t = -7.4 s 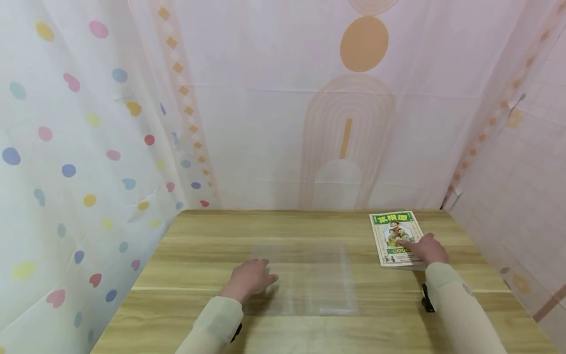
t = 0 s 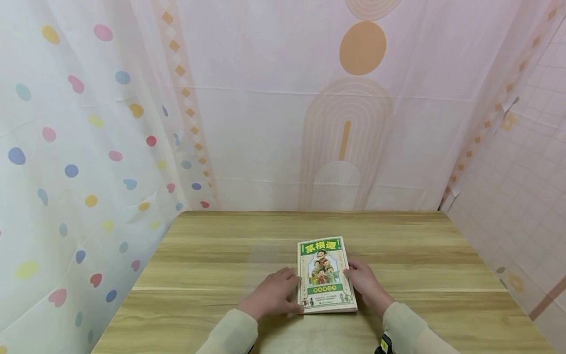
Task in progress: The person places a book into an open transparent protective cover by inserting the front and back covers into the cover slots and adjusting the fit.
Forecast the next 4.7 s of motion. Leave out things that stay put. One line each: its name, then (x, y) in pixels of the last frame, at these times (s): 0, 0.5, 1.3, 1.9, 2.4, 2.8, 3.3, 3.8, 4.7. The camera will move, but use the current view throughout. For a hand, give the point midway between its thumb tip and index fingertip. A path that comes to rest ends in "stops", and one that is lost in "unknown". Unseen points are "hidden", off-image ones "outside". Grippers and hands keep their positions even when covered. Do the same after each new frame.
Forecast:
left hand: (289, 292) (293, 300) (292, 299) (293, 301) (291, 303) (291, 304) (293, 302) (293, 286) (293, 266)
right hand: (331, 264) (331, 265) (331, 265) (332, 266) (333, 267) (332, 269) (331, 272) (334, 259) (318, 245)

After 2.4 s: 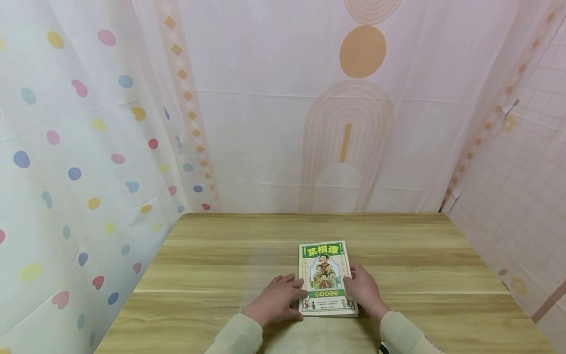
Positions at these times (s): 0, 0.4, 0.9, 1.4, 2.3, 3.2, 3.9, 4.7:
left hand: (293, 305) (293, 307) (295, 304) (295, 288) (295, 269) (294, 247) (290, 243) unknown
right hand: (335, 269) (333, 271) (332, 274) (336, 261) (319, 247) (296, 256) (293, 257) unknown

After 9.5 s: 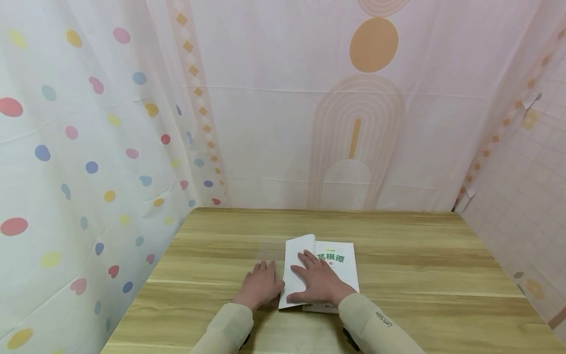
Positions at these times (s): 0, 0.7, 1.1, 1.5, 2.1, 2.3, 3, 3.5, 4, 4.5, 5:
left hand: (264, 271) (265, 282) (267, 283) (265, 276) (263, 275) (263, 274) (263, 277) (262, 277) (259, 272) (257, 271) (254, 268)

